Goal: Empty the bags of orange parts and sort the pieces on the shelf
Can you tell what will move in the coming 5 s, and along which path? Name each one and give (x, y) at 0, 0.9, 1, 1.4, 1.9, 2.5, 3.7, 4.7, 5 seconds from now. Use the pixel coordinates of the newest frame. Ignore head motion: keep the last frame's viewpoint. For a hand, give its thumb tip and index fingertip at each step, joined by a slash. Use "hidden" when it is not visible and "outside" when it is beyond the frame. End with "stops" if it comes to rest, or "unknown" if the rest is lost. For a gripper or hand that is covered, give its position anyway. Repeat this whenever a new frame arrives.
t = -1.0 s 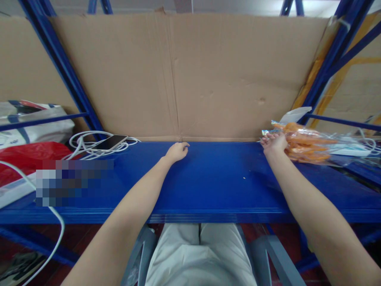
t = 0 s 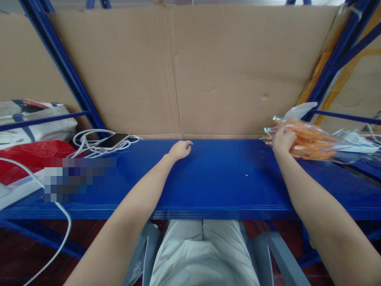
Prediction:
clear plastic bag with colorful header: (301, 131) (213, 149) (213, 149) (215, 149) (215, 147) (211, 148) (211, 144) (213, 139) (213, 139)
left hand: (188, 147)/(192, 145) (195, 152)/(199, 146) (196, 153)/(201, 149) (197, 154)/(202, 150) (195, 156)/(200, 153) (188, 153)/(195, 146) (200, 147)/(199, 141) (202, 132)/(202, 137) (205, 133)/(205, 134)
right hand: (280, 126)/(269, 130) (230, 141)/(228, 144) (234, 141)/(231, 141) (229, 146)/(229, 143) (226, 147)/(226, 141) (222, 160)/(214, 144) (226, 146)/(219, 146) (224, 133)/(226, 140) (227, 133)/(228, 134)

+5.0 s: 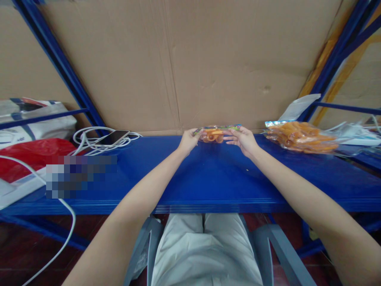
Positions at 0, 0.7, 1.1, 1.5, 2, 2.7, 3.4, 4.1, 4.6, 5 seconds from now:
clear plastic bag with colorful header: (213, 134) (213, 139) (213, 137) (214, 139) (214, 136) (215, 137) (219, 128) (225, 111) (212, 131) (213, 135)
left hand: (205, 128)/(205, 129) (206, 133)/(207, 139) (204, 130)/(205, 132) (204, 140)/(206, 141) (206, 131)/(207, 133) (205, 136)/(208, 139) (207, 123)/(206, 126) (199, 116)/(202, 115) (201, 131)/(200, 131) (198, 134)/(202, 137)
right hand: (227, 127)/(228, 129) (222, 135)/(219, 137) (222, 134)/(217, 135) (223, 135)/(219, 137) (221, 135)/(219, 135) (219, 135)/(219, 137) (232, 120)/(226, 124) (252, 117)/(237, 117) (224, 131)/(223, 133) (229, 132)/(230, 132)

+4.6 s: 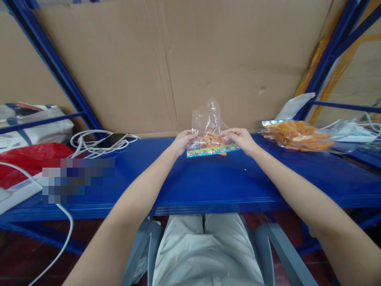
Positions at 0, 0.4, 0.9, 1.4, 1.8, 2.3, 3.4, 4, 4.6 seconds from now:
clear plastic bag with colorful header: (210, 132) (211, 135) (211, 135) (212, 141) (214, 140) (213, 147) (208, 153) (210, 151) (220, 139)
left hand: (199, 132)/(198, 132) (196, 135)/(200, 137) (193, 127)/(198, 136) (192, 126)/(197, 133) (197, 127)/(201, 135) (195, 125)/(199, 134) (194, 134)/(197, 140) (195, 133)/(198, 139) (191, 121)/(205, 135)
right hand: (222, 131)/(220, 133) (226, 132)/(227, 132) (225, 134)/(230, 130) (225, 131)/(228, 131) (229, 130)/(233, 132) (226, 129)/(231, 134) (221, 132)/(225, 139) (223, 134)/(228, 137) (245, 127)/(245, 130)

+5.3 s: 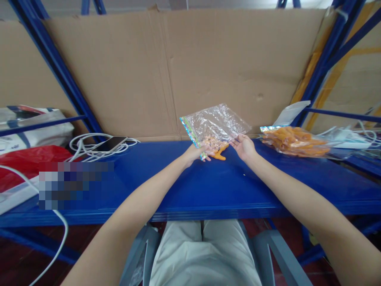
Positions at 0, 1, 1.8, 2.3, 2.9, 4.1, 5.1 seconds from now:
clear plastic bag with colorful header: (214, 129) (223, 127) (222, 126) (144, 114) (133, 139) (139, 141) (137, 142)
left hand: (214, 144)/(213, 149) (213, 150)/(204, 130) (200, 148)/(213, 140) (159, 142)/(156, 130) (154, 147)/(148, 147) (152, 152)/(148, 150) (159, 149)/(158, 148)
right hand: (236, 135)/(240, 135) (244, 129)/(248, 133) (245, 126)/(245, 128) (239, 128)/(237, 129) (237, 131)/(235, 131) (234, 134)/(233, 133) (225, 137)/(226, 139)

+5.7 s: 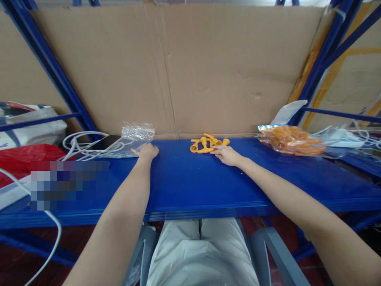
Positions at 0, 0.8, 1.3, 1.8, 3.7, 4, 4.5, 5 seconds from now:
clear plastic bag of orange parts: (288, 136) (288, 136) (288, 136) (287, 136) (267, 129) (240, 128) (217, 141) (209, 136)
pile of orange plastic parts: (208, 144) (210, 144) (215, 144) (217, 144) (216, 147) stops
left hand: (154, 147)/(152, 148) (186, 144)/(189, 141) (205, 147)/(206, 146) (207, 148)/(207, 143) (197, 150)/(199, 145) (197, 150)/(198, 139) (195, 151)/(199, 142) (183, 139)/(188, 127)
right hand: (215, 154)/(207, 154) (217, 154)/(212, 153) (245, 129)/(245, 129) (275, 131)/(266, 130) (257, 128)/(252, 126) (237, 130)/(234, 124) (225, 141)/(227, 142) unknown

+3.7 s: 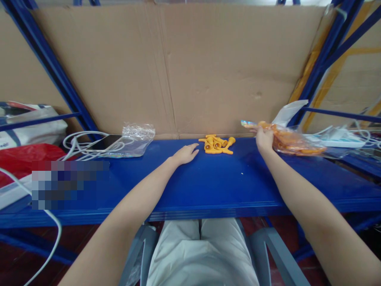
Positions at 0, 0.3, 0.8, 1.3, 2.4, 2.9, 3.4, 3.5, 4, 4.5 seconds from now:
clear plastic bag of orange parts: (268, 129) (240, 128) (217, 141) (209, 136) stops
left hand: (197, 150)/(199, 145) (197, 150)/(198, 138) (195, 151)/(199, 142) (183, 139)/(188, 127) (196, 142)/(197, 136) (192, 135)/(196, 138) (195, 141)/(198, 142) (195, 139)/(197, 141) (197, 141)/(196, 133) (192, 144)/(199, 141)
right hand: (257, 128)/(253, 126) (237, 130)/(234, 124) (225, 140)/(227, 142) unknown

